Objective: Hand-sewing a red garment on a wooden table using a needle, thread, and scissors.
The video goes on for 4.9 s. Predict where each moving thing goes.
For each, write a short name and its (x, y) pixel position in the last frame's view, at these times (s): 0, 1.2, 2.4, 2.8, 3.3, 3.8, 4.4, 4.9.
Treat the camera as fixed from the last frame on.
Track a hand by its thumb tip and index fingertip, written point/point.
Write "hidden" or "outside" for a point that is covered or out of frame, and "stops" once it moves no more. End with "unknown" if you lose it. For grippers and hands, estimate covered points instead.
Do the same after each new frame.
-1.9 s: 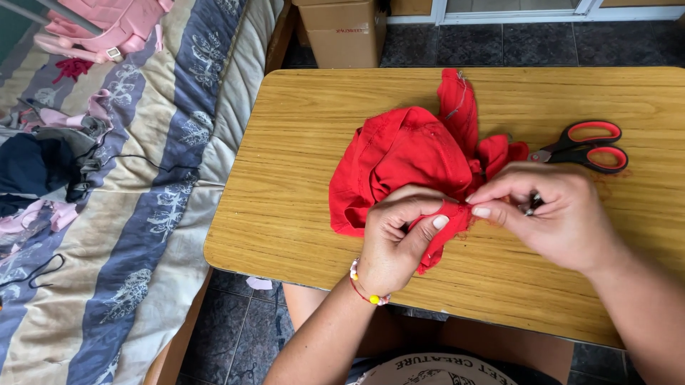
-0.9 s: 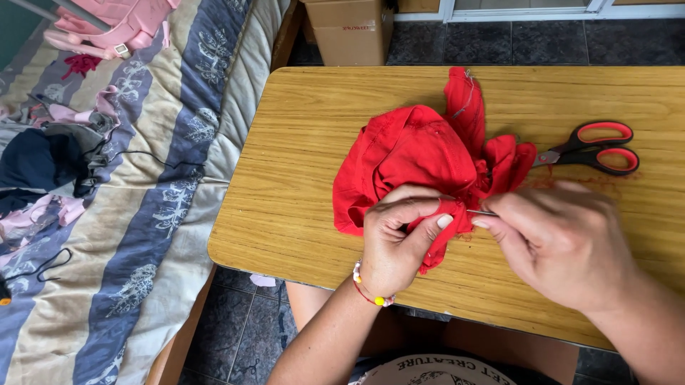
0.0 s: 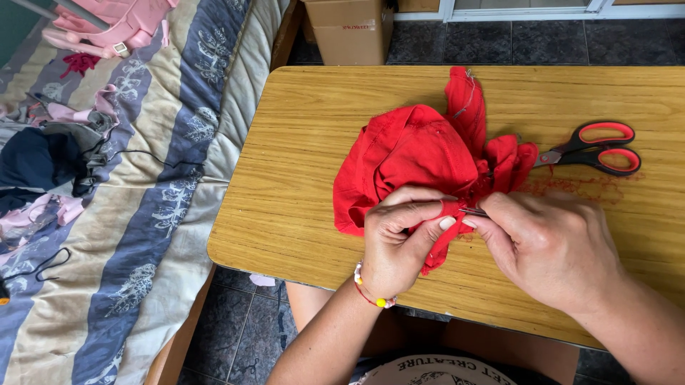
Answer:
small metal thread snips: (490, 215) (527, 230) (493, 216) (492, 218) (479, 234) (518, 238) (512, 244) (555, 225)
left hand: (450, 219)/(453, 207) (455, 218)/(465, 213) (453, 219)/(457, 211) (454, 220)/(458, 213) (453, 219)/(458, 217) stops
right hand: (471, 215)/(495, 222) (494, 201)/(481, 202) (467, 218)/(508, 228) (468, 218)/(507, 231) (456, 234)/(497, 243) (477, 218)/(472, 210) (474, 221)/(471, 213) (502, 199)/(497, 196)

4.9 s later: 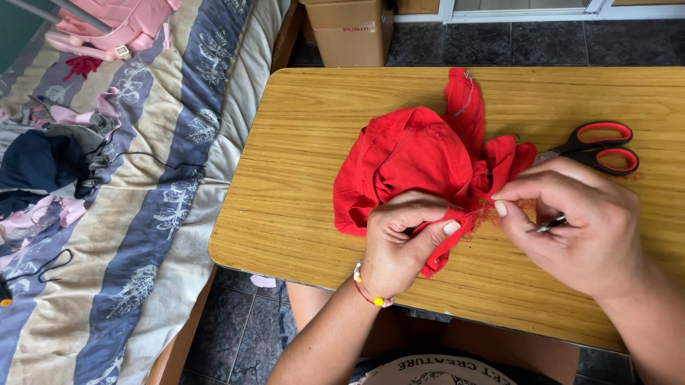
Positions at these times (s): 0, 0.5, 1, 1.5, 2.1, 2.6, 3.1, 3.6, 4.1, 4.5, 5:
small metal thread snips: (551, 224) (527, 228) (544, 207) (525, 211) (516, 221) (515, 219) (530, 225) (537, 225) (531, 188) (486, 217) (481, 213)
left hand: (457, 225)/(460, 219) (456, 226)/(456, 217) (454, 226)/(457, 219) (455, 230)/(452, 214) (442, 219)/(446, 215) (454, 223)/(457, 217) (452, 219)/(456, 216) (451, 217)/(449, 224) (449, 216)/(448, 221) (445, 214)/(447, 208) (444, 214)/(449, 209)
right hand: (499, 199)/(495, 195) (490, 206)/(484, 209) (497, 188)/(498, 180) (470, 224)/(470, 218) (467, 224)/(472, 222) (472, 218)/(468, 215) (472, 215)/(463, 200) (494, 197)/(488, 201) (495, 204)/(520, 152) (473, 219)/(485, 219) (470, 215)/(485, 216)

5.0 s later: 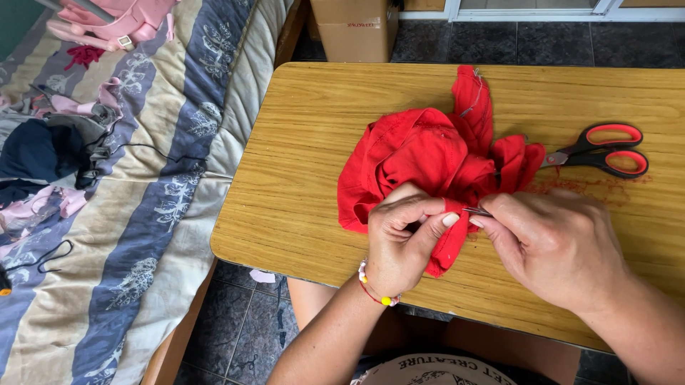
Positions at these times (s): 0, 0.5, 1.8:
small metal thread snips: (490, 214) (482, 227) (494, 213)
right hand: (479, 216)/(494, 217) (469, 230)/(483, 226) (476, 220)/(491, 208)

